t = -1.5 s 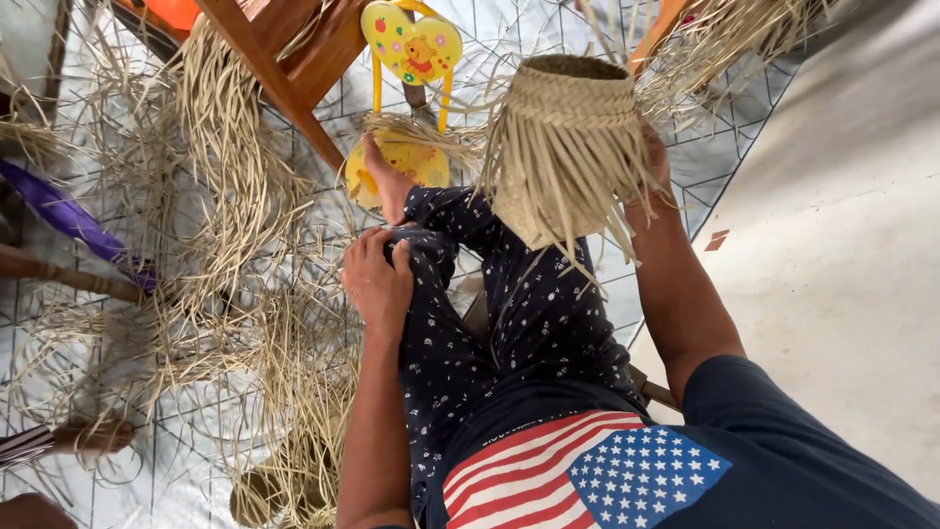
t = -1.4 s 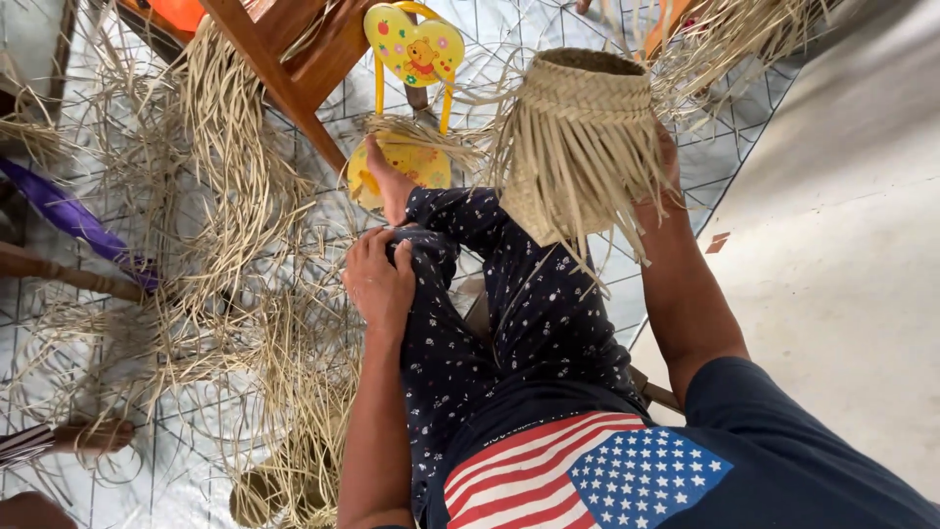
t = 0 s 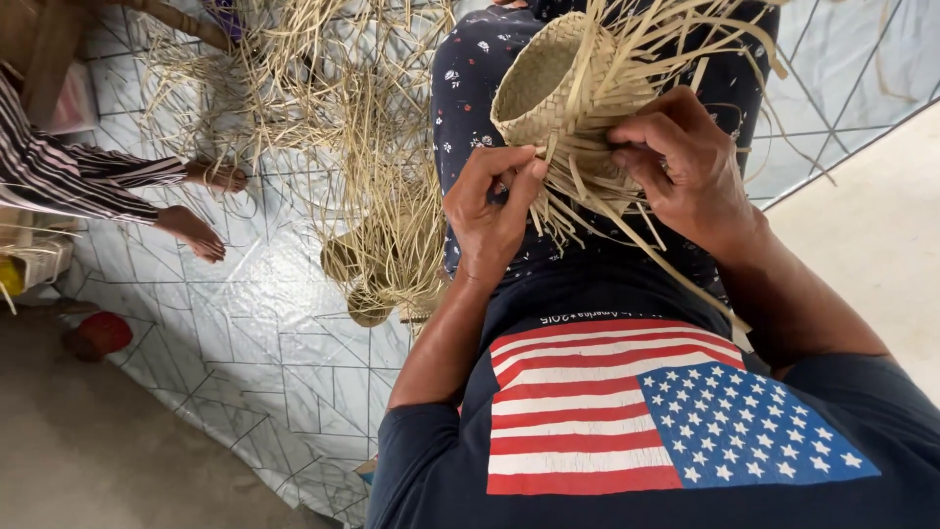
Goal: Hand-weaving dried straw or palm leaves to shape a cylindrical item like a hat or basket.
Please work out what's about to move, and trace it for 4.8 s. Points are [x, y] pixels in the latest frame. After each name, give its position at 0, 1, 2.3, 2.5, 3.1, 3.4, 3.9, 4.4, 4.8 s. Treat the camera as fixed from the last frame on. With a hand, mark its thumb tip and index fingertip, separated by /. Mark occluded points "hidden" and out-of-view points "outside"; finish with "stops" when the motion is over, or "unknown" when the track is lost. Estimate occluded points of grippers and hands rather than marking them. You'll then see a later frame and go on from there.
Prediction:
partly woven straw basket: [580, 115] [590, 119] [601, 112] [602, 108] [604, 110] [610, 108] [610, 111] [606, 116] [602, 115]
left hand: [540, 168]/[530, 158] [535, 142]/[533, 154] [562, 120]/[555, 78] [566, 122]/[574, 90] [577, 135]/[575, 98] [566, 100]/[570, 94] [571, 119]/[566, 108] [564, 114]/[557, 117] [558, 113]/[557, 114]
right hand: [615, 153]/[620, 142] [609, 153]/[602, 149] [636, 142]/[635, 134] [642, 139]/[637, 130] [659, 129]/[656, 123] [687, 130]/[685, 123] [691, 140]/[688, 123] [696, 141]/[696, 124] [688, 137]/[685, 105]

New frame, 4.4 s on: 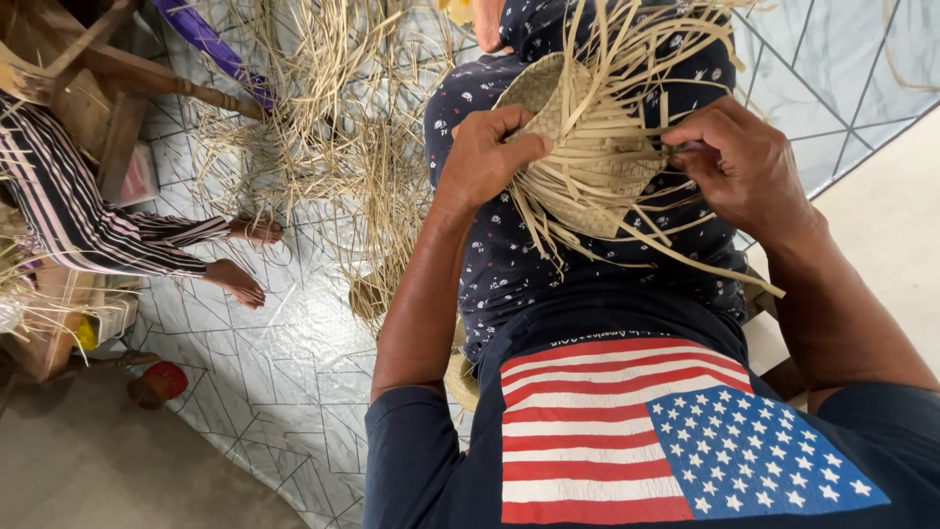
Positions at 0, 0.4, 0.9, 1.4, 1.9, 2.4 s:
small metal weaving tool: [679, 148] [674, 144] [680, 146] [651, 142] [653, 145] hidden
left hand: [543, 147]/[538, 150] [537, 147]/[537, 147] [556, 156]/[541, 161] [558, 159]/[549, 145] [570, 166]/[547, 142] [551, 139]/[554, 101]
right hand: [679, 157]/[674, 143] [670, 154]/[660, 126] [652, 146]/[664, 140] [606, 143]/[628, 142] [618, 146]/[634, 142] [655, 127]/[657, 146]

